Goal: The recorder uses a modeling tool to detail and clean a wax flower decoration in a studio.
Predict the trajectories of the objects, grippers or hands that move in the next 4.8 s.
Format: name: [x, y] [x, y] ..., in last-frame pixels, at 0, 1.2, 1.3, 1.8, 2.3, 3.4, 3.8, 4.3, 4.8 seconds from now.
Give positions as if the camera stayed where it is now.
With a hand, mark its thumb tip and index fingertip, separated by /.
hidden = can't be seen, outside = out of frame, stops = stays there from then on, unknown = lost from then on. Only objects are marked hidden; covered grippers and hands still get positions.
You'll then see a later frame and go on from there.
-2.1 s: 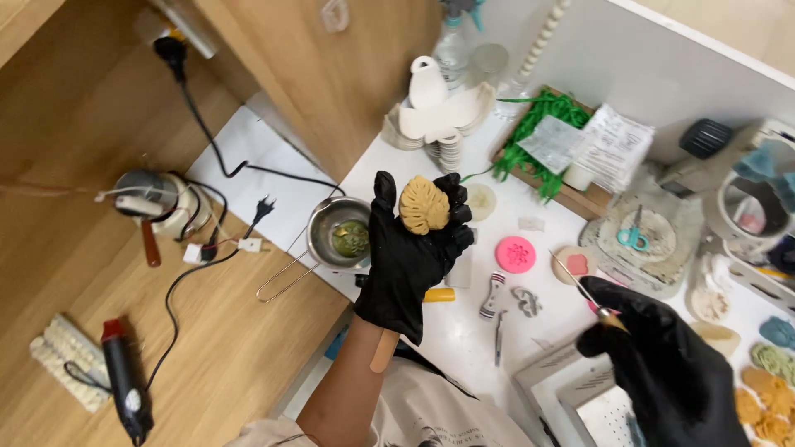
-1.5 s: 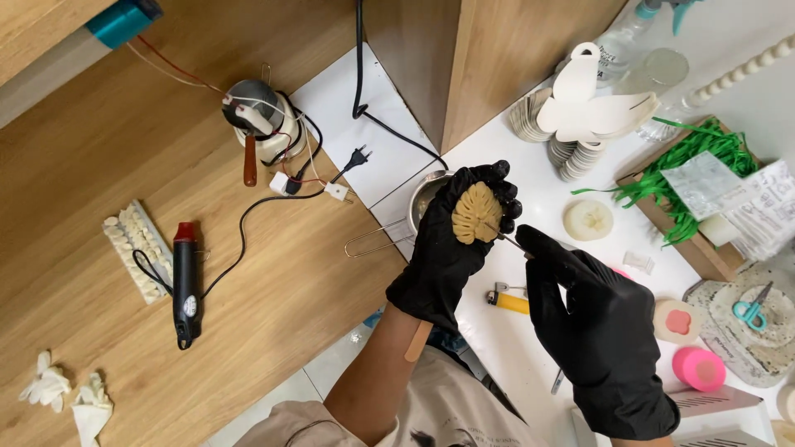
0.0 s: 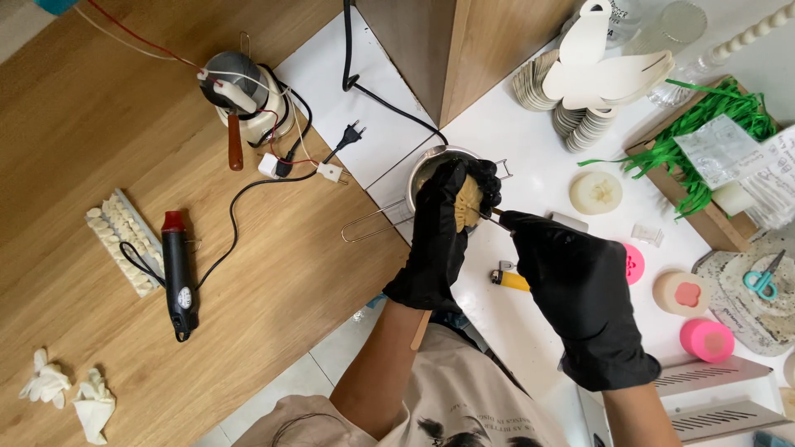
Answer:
tan wax leaf decoration: [467, 204] [446, 197] [441, 189] [464, 197] [458, 194] [470, 199] [472, 195] [484, 203] [493, 191]
wooden-handled needle tool: [496, 217] [502, 219] [499, 229] [499, 218] [494, 220] [510, 215] [509, 214] [522, 221] [544, 233]
left hand: [456, 173]/[478, 167] [461, 173]/[464, 171] [431, 160]/[455, 153] [453, 157]/[484, 158] [449, 159]/[460, 155] [471, 155]/[488, 169] [466, 150]/[484, 157] [487, 165]/[504, 170] [479, 147]/[502, 152]
right hand: [519, 242]/[515, 220] [508, 229]/[504, 208] [506, 241]/[500, 221] [513, 243]/[511, 210] [506, 244]/[500, 211] [544, 234]/[527, 205] [545, 249]/[527, 212] [550, 239]/[535, 209] [556, 254]/[553, 214]

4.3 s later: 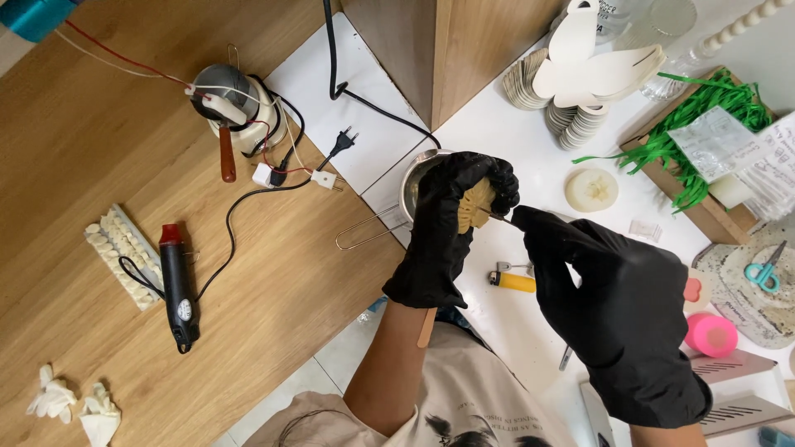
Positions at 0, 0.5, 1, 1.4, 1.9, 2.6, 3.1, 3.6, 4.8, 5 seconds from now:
tan wax leaf decoration: [475, 205] [482, 192] [456, 170] [442, 192] [467, 182] [483, 208] [497, 223] [482, 204] [475, 215] [476, 214]
wooden-handled needle tool: [511, 222] [534, 233] [562, 241] [553, 243] [532, 247] [505, 267] [585, 277] [575, 321] [446, 331] [467, 344]
left hand: [475, 166]/[493, 171] [466, 148]/[490, 152] [469, 177]/[474, 145] [428, 159]/[456, 170] [452, 149]/[490, 142] [476, 170]/[520, 168] [476, 200]/[508, 191] [466, 202]/[480, 175] [453, 217]/[481, 184] [459, 212]/[494, 189]
right hand: [540, 240]/[523, 210] [547, 254]/[542, 214] [566, 260]/[560, 232] [569, 276]/[558, 239] [539, 263]/[535, 240] [498, 275]/[517, 254] [589, 276]/[594, 266] [574, 321]/[590, 301] [462, 276]/[475, 261] [467, 289]/[478, 267]

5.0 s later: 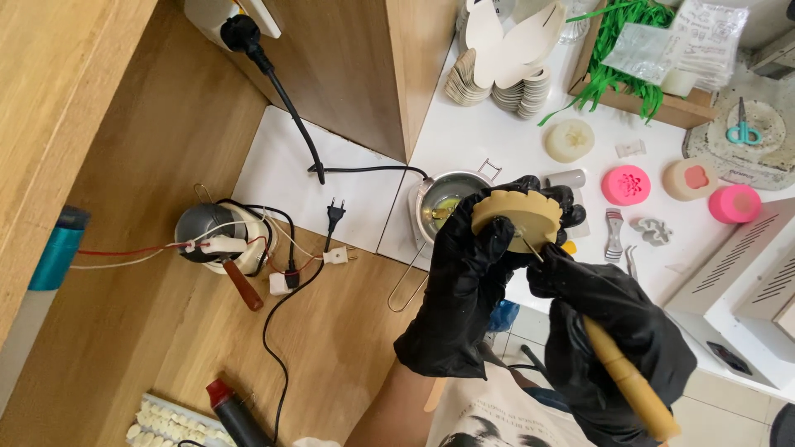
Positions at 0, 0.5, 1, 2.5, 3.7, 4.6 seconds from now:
tan wax leaf decoration: [518, 220] [522, 218] [522, 216] [519, 212] [499, 207] [502, 208]
wooden-handled needle tool: [594, 333] [583, 340] [610, 340] [602, 297] [564, 272] [570, 280]
left hand: [506, 227]/[516, 191] [498, 228]/[506, 194] [499, 229]/[506, 195] [501, 221]/[508, 192] [500, 227]/[488, 188] [497, 223]/[492, 182]
right hand: [559, 287]/[554, 262] [564, 298]/[558, 258] [576, 287]/[570, 255] [557, 258]/[576, 245] [552, 276]/[571, 249] [572, 289]/[587, 272]

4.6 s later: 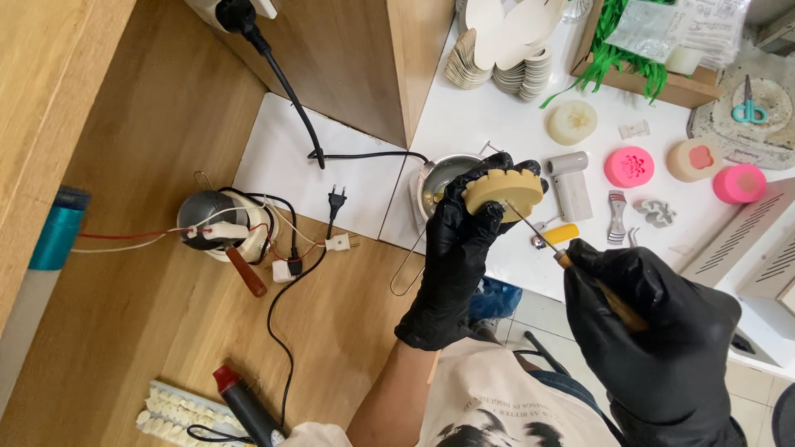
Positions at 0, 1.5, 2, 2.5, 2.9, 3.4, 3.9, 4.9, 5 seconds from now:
tan wax leaf decoration: [503, 195] [507, 195] [474, 193] [471, 175] [446, 198] [454, 205] [450, 209] [456, 218] [455, 215]
wooden-handled needle tool: [574, 268] [596, 241] [643, 258] [675, 270] [567, 265] [533, 253] [511, 242] [525, 234] [526, 235]
left hand: [499, 210]/[493, 168] [508, 223]/[498, 173] [479, 206]/[471, 170] [474, 179]/[473, 160] [428, 171]/[458, 173] [436, 164]/[463, 171] [432, 174]/[460, 169] [450, 181]/[463, 183] [443, 177]/[458, 180]
right hand: [576, 277]/[591, 260] [578, 245]/[603, 242] unknown

